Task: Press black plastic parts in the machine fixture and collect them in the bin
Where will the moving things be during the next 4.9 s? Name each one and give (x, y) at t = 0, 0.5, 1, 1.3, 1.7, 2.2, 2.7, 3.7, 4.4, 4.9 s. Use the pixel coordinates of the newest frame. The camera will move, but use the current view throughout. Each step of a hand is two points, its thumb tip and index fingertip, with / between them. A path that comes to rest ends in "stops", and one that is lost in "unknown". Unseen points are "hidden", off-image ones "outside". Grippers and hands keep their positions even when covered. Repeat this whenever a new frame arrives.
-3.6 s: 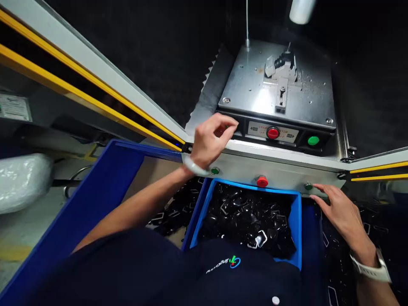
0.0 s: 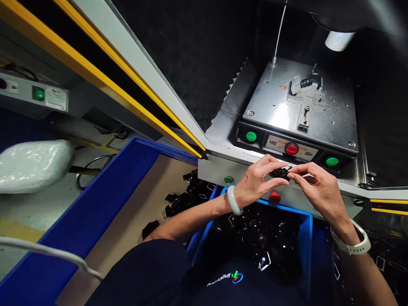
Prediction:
black plastic housing: (282, 173) (294, 80) (311, 81) (310, 82) (310, 82) (310, 82) (310, 82) (310, 82) (365, 196) hidden
black plastic housing: hidden hidden hidden hidden hidden hidden hidden (275, 168) (296, 114) (309, 81)
left hand: (287, 178)/(290, 168) (293, 75)/(292, 76) (304, 89)/(302, 79) (238, 169)/(241, 167) (227, 178)/(231, 167) (161, 208)/(156, 205) unknown
right hand: (290, 174)/(290, 175) (313, 62)/(322, 69) (350, 243)/(347, 222) (327, 210)/(323, 208) (325, 208)/(324, 208) (287, 248)/(292, 244) (284, 233)/(285, 222) (285, 171)/(284, 173) (344, 181)/(349, 161) (328, 214)/(327, 210)

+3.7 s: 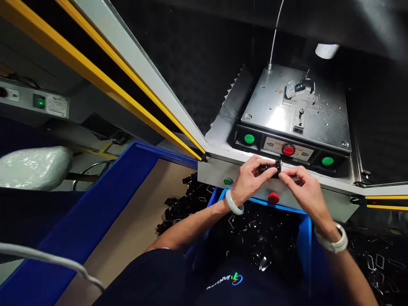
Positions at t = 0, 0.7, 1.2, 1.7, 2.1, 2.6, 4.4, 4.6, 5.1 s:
black plastic housing: (304, 86) (358, 191) hidden hidden hidden hidden hidden hidden hidden
black plastic housing: (273, 167) (292, 116) (303, 85) (303, 85) hidden hidden hidden hidden hidden
black plastic housing: hidden hidden hidden hidden (181, 183) (189, 191) (303, 80) (304, 86) (304, 86)
right hand: (283, 170)/(282, 172) (337, 177)/(342, 159) (326, 211)/(325, 208) (322, 206)/(323, 206) (283, 223)/(280, 219) (290, 223)/(288, 217) (360, 238)/(363, 213) (335, 232)/(336, 214) (321, 206)/(326, 207)

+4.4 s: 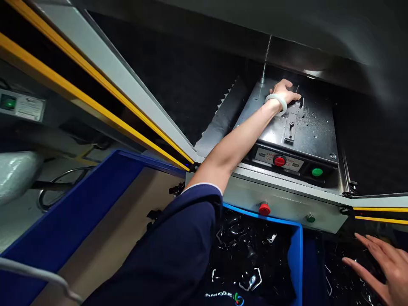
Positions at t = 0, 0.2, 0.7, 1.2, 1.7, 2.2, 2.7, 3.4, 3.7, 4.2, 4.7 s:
black plastic housing: hidden hidden hidden (178, 201) (174, 204) (233, 223) (252, 211) (276, 108) (296, 96) (293, 101) (293, 101)
left hand: (297, 95)/(294, 88) (271, 123)/(274, 117) (217, 191)/(222, 181) (181, 200)/(186, 197) (184, 204)/(174, 207) (230, 197)/(232, 213) (259, 214)/(258, 210) (279, 103)/(274, 105) (301, 94)/(298, 90) (233, 181)/(235, 179) (217, 190)/(223, 181)
right hand: (349, 253)/(351, 226) (325, 247)/(326, 226) (312, 217)/(317, 219) (270, 242)/(270, 232) (280, 240)/(276, 228) (251, 231)/(245, 229) (259, 210)/(260, 212) (293, 85)/(306, 92) unknown

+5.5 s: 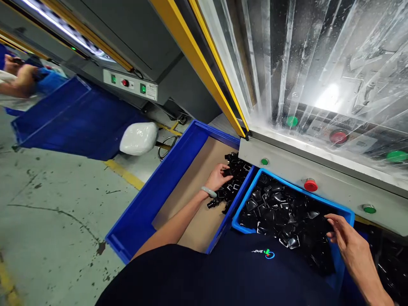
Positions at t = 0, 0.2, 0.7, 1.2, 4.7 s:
black plastic housing: (228, 172) (246, 168) (296, 183) (315, 136) hidden
left hand: (233, 176)/(232, 169) (247, 168)/(248, 159) (292, 200)/(310, 177) (325, 134)/(319, 131) (239, 162)/(239, 157)
right hand: (331, 224)/(325, 219) (324, 215)/(322, 202) (307, 184)/(304, 186) (376, 106)/(380, 101) (318, 215)/(320, 211)

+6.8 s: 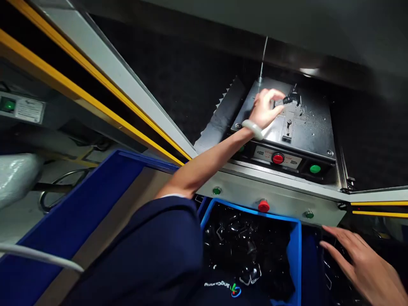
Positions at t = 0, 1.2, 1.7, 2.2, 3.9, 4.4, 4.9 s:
black plastic housing: (290, 99) hidden hidden hidden (282, 111) (279, 123) hidden
black plastic housing: hidden (162, 216) (165, 220) (239, 210) hidden (291, 98) (291, 98)
left hand: (274, 117)/(278, 113) (163, 217)/(171, 212) (171, 221)/(171, 216) (232, 202)/(237, 204) unknown
right hand: (325, 245)/(324, 224) (279, 252)/(276, 246) (282, 253)/(277, 241) (255, 227)/(244, 221) (288, 128)/(289, 119) (282, 129)/(285, 122) (325, 235)/(326, 221)

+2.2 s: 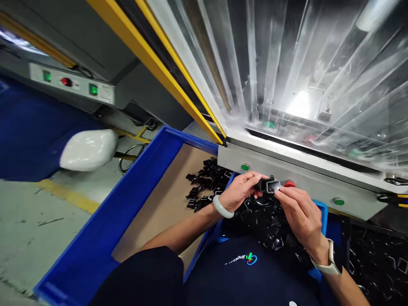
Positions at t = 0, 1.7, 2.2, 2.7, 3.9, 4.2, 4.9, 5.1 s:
black plastic housing: hidden (324, 82) (320, 96) hidden hidden hidden hidden hidden
black plastic housing: (268, 185) hidden (336, 67) stops
black plastic housing: hidden hidden hidden hidden (196, 203) (197, 180) (291, 170) (293, 164)
right hand: (284, 202)/(277, 193) (329, 103)/(331, 93) (323, 103)/(327, 95) (359, 224)/(359, 211) (300, 227)/(301, 224) (302, 218)/(302, 213) (294, 181)/(295, 181) (300, 170)/(301, 172)

